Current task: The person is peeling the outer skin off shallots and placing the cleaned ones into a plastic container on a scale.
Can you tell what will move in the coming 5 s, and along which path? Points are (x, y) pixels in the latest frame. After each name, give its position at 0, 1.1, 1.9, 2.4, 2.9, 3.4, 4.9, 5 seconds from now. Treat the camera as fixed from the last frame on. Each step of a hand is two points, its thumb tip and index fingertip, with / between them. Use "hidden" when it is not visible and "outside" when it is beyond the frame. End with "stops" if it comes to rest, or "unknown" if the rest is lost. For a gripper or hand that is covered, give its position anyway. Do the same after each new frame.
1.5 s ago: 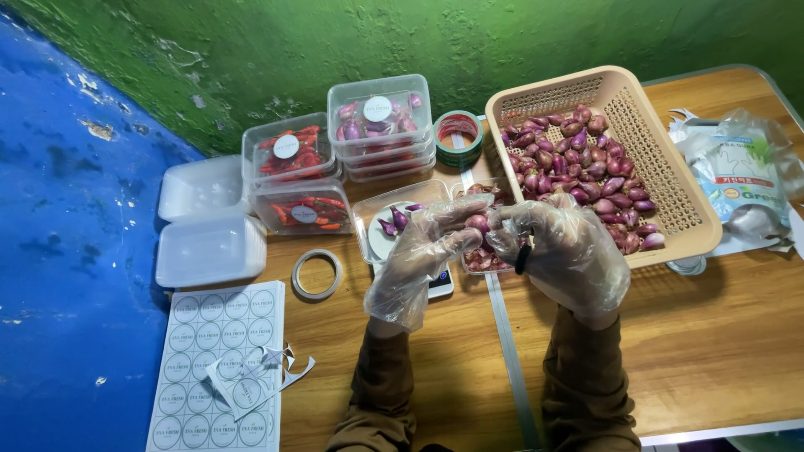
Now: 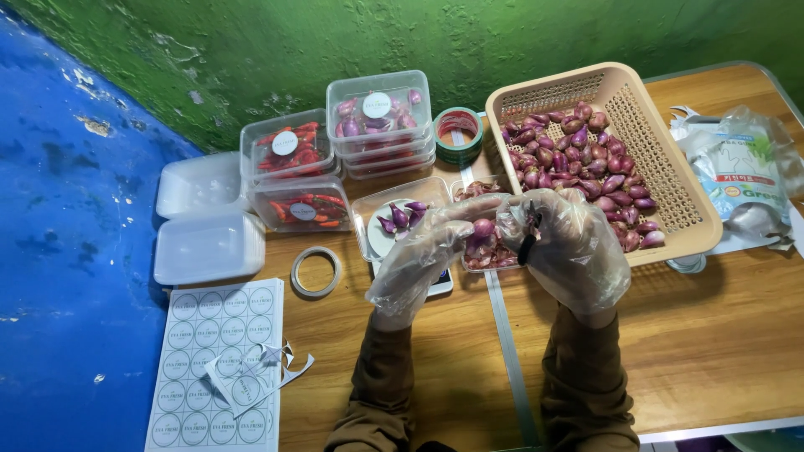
black-handled scissors: (528, 241) (502, 235) (505, 230) (516, 228) (518, 226) (529, 221) stops
purple shallot: (484, 229) (472, 203) (477, 205) (474, 202) (479, 205) (479, 210) (461, 195) (460, 196)
left hand: (404, 265)/(486, 211) (467, 205)/(476, 182) (479, 206)/(488, 186) (476, 204)/(482, 184) (486, 214)/(489, 191) (473, 217)/(490, 190) (470, 214)/(463, 174) (471, 216)/(459, 176)
right hand: (486, 229)/(497, 207) (505, 246)/(508, 227) (497, 239)/(514, 225) (491, 230)/(514, 220) (497, 216)/(515, 208) (496, 211)/(525, 196) (505, 230)/(523, 209) (504, 232)/(520, 210)

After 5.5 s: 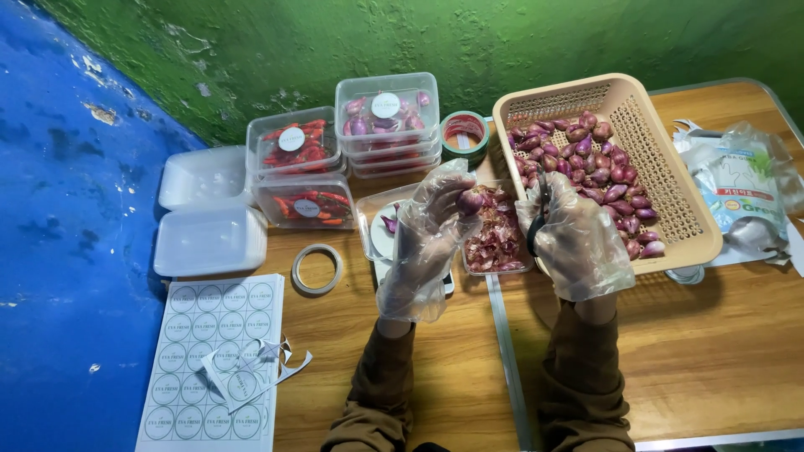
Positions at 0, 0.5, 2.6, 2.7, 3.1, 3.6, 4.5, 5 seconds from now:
black-handled scissors: (539, 216) (507, 231) (503, 224) (510, 219) (521, 214) (520, 224) (529, 246) (531, 246)
left hand: (480, 221)/(463, 182) (475, 212)/(468, 179) (430, 213)/(463, 184) (474, 204)/(472, 179) (488, 211)/(487, 182) (473, 205)/(471, 179) (485, 226)/(476, 184) (478, 201)/(473, 183)
right hand: (516, 235)/(528, 214) (506, 248)/(514, 226) (524, 231)/(510, 216) (509, 231)/(505, 210) (515, 233)/(511, 209) (518, 231)/(511, 205) (532, 244)/(521, 213) (531, 238)/(518, 206)

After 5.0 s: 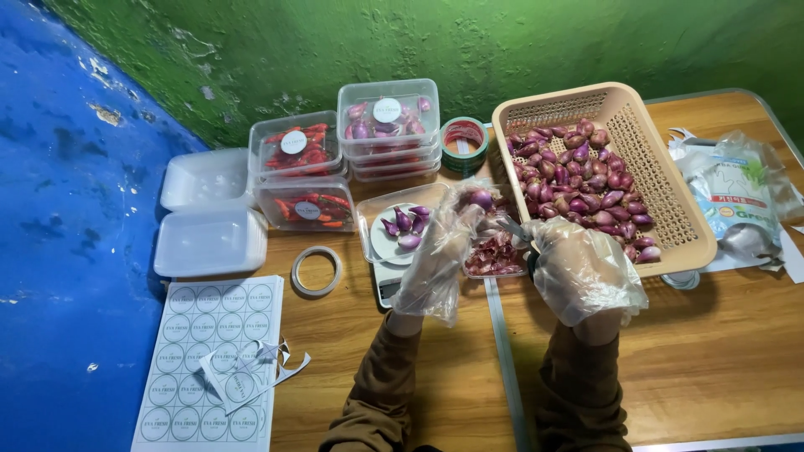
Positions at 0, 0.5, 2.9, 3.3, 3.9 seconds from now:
black-handled scissors: (530, 249) (540, 222) (484, 330) stops
left hand: (478, 205)/(473, 187) (480, 209)/(481, 184) (425, 289)/(472, 267) (440, 242)/(427, 213) (375, 231)/(359, 242)
right hand: (531, 241)/(518, 210) (523, 234)/(508, 200) (537, 246)/(532, 238) (541, 203)/(530, 183) (543, 213)/(525, 175)

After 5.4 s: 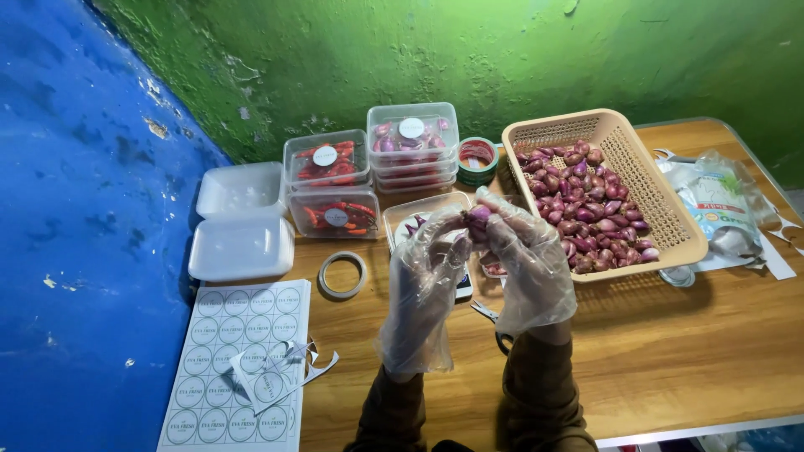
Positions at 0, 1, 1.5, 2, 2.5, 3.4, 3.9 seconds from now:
dark purple shallot: (479, 220) (477, 235) (478, 238) (478, 235) (482, 233) (498, 232) hidden
left hand: (473, 239)/(475, 223) (482, 250)/(453, 231) (482, 243)/(472, 226) (473, 242)/(468, 234) (480, 236)/(472, 226) (450, 233)/(458, 223) (413, 235)/(401, 227)
right hand: (497, 222)/(479, 194) (490, 249)/(480, 226) (495, 242)/(477, 218) (488, 238)/(480, 223) (493, 227)/(485, 214) (492, 216)/(493, 216) (574, 211)/(592, 207)

